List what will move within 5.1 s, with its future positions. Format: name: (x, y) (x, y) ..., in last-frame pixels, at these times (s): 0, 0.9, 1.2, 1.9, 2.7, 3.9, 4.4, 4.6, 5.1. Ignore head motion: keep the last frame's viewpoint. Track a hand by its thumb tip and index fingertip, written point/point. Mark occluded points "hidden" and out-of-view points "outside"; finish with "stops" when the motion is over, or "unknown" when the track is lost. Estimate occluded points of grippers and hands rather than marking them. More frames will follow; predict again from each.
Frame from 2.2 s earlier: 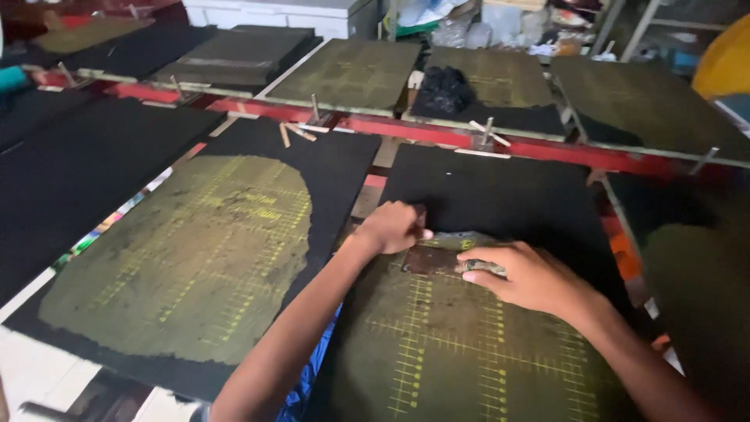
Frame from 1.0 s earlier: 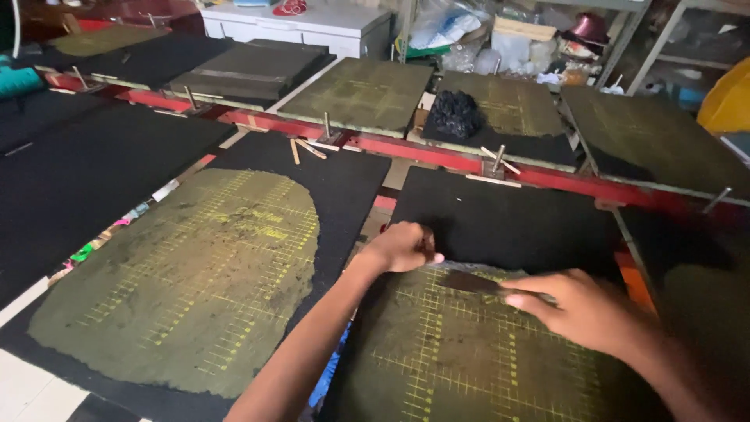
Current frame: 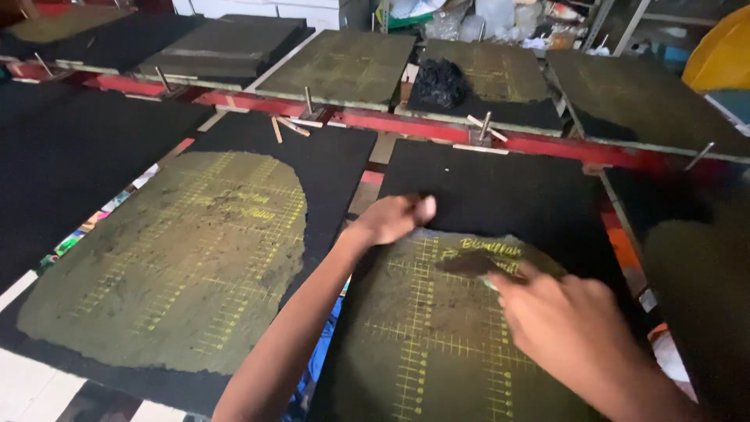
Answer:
metal scraper with a worn white handle: (483, 272) (460, 210) (459, 239) (456, 262) (461, 237) (458, 242) (429, 267) (433, 265) (458, 260)
left hand: (433, 203)/(416, 224) (413, 225)/(415, 228) (421, 227)/(417, 226) (424, 226)/(424, 226) (423, 231)/(424, 226) (417, 244)/(402, 242) (407, 234)/(398, 237) stops
right hand: (518, 307)/(501, 285) (430, 185)/(443, 219) (427, 213)/(434, 247) (419, 230)/(430, 261) (417, 225)/(431, 258) (429, 256)/(422, 247) (394, 253)/(402, 254) (405, 254)/(414, 251) (430, 241)/(432, 252)

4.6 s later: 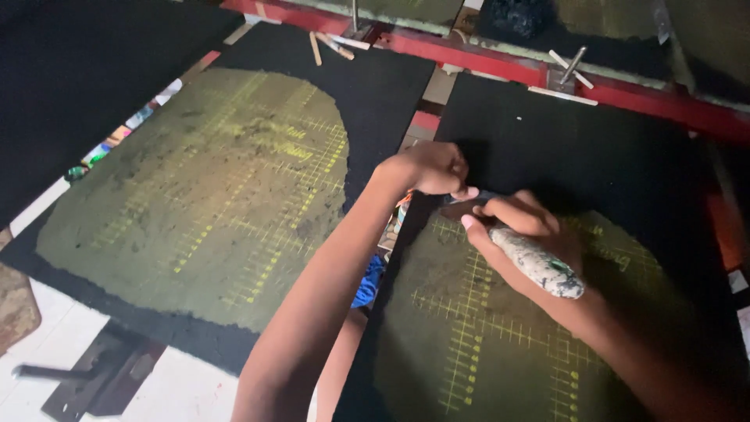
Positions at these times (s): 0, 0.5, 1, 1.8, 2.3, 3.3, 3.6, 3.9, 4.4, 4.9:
metal scraper with a worn white handle: (506, 239) (542, 239) (508, 242) (511, 240) (544, 231) (591, 186) (561, 191) (620, 180) (589, 258) (530, 259)
left hand: (467, 194)/(457, 196) (475, 190)/(460, 196) (473, 194)/(460, 195) (490, 171)/(458, 196) (471, 197)/(459, 197) (469, 192)/(452, 197) (470, 191)/(458, 198) (469, 189)/(447, 188) (498, 206)/(466, 187) (500, 197)/(487, 194)
right hand: (471, 222)/(482, 219) (508, 211)/(508, 224) (465, 225)/(478, 231) (474, 215)/(489, 230) (499, 216)/(495, 216) (550, 177)/(537, 185) (521, 181)/(509, 188) (571, 172)/(555, 175) (573, 259)/(548, 243) (515, 261)/(512, 233)

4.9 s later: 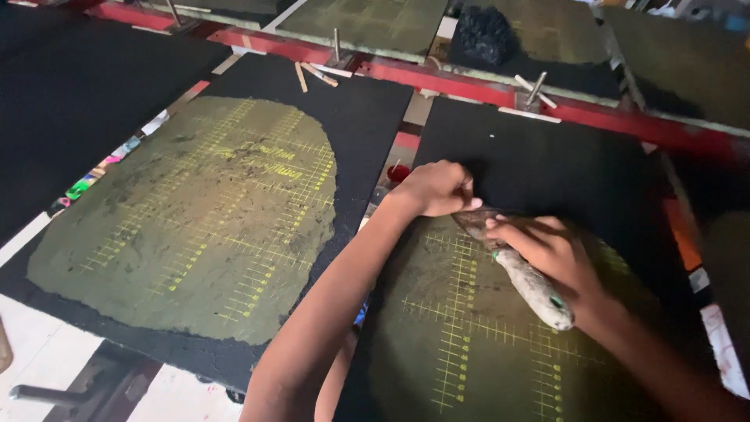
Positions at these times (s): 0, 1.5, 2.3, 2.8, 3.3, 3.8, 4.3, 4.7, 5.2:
metal scraper with a worn white handle: (509, 260) (524, 236) (547, 199) (514, 237) (525, 204) (497, 219) (508, 202) (494, 216) (527, 180)
left hand: (479, 206)/(467, 204) (492, 249)/(486, 222) (487, 206)/(487, 189) (473, 222)/(479, 217) (467, 219)/(468, 205) (451, 235)/(463, 200) (446, 216)/(449, 206) (443, 216)/(453, 206) (461, 192)/(464, 177)
right hand: (495, 262)/(491, 237) (529, 243)/(505, 224) (540, 205)/(532, 199) (514, 237)/(513, 229) (517, 222)/(508, 208) (499, 222)/(484, 216) (503, 216)/(490, 201) (490, 207)/(484, 219) (503, 198)/(502, 182)

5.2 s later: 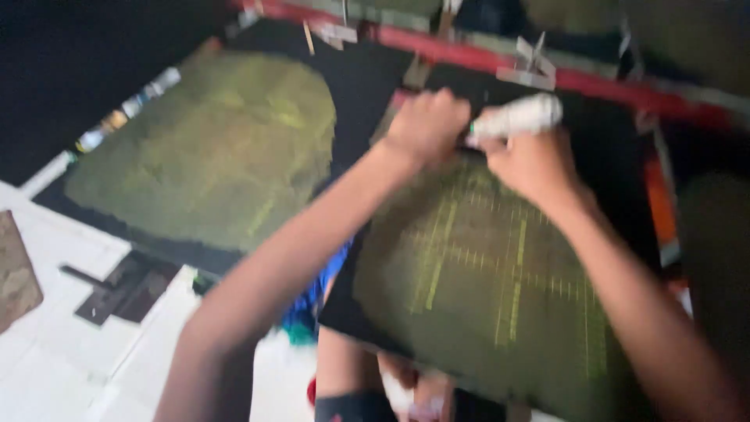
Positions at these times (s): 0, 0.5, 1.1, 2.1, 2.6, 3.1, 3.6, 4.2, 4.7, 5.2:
metal scraper with a worn white handle: (502, 122) (478, 155) (490, 155) (524, 162) (488, 175) (508, 173) (497, 176) (493, 176) (573, 139) (509, 247)
left hand: (447, 140)/(451, 125) (436, 159)/(445, 149) (449, 165)/(466, 135) (458, 146)/(455, 147) (456, 143)/(454, 145) (455, 144)/(451, 146) (453, 143)/(448, 145) (453, 142)/(443, 148) (453, 144)/(453, 145) (468, 161)/(463, 148)
right hand: (480, 138)/(480, 125) (477, 149)/(469, 150) (497, 165)/(476, 141) (487, 157)/(482, 151) (459, 172)/(452, 169) (485, 167)/(473, 167) (469, 167)/(463, 169) (476, 172)/(464, 167) (533, 138)/(528, 133) (539, 231)/(519, 226)

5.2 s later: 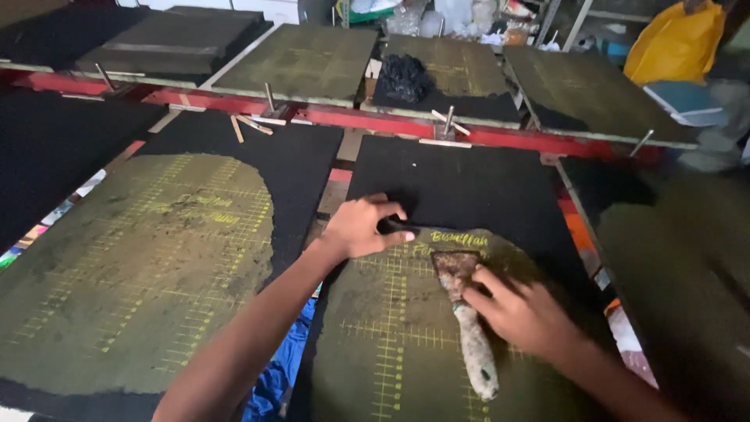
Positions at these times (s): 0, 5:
metal scraper with a worn white handle: (466, 316) (431, 315)
right hand: (491, 295)/(471, 293) (445, 297)/(438, 293)

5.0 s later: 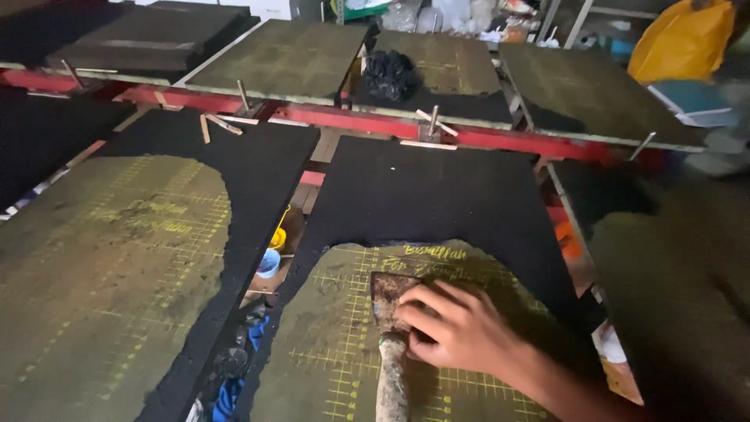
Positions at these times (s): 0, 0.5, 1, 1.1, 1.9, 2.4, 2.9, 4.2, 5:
metal scraper with a worn white handle: (391, 345) (389, 350) (409, 355) (419, 347) (414, 336) (441, 295) (446, 297) (449, 299) (441, 269)
right hand: (409, 323)/(399, 319) (405, 331)/(387, 313) (407, 323)/(385, 313) (426, 304)/(401, 317) (388, 331)/(399, 297) (435, 273)/(424, 270) (434, 280)/(413, 272) (457, 271)/(441, 253) (462, 287)/(427, 262)

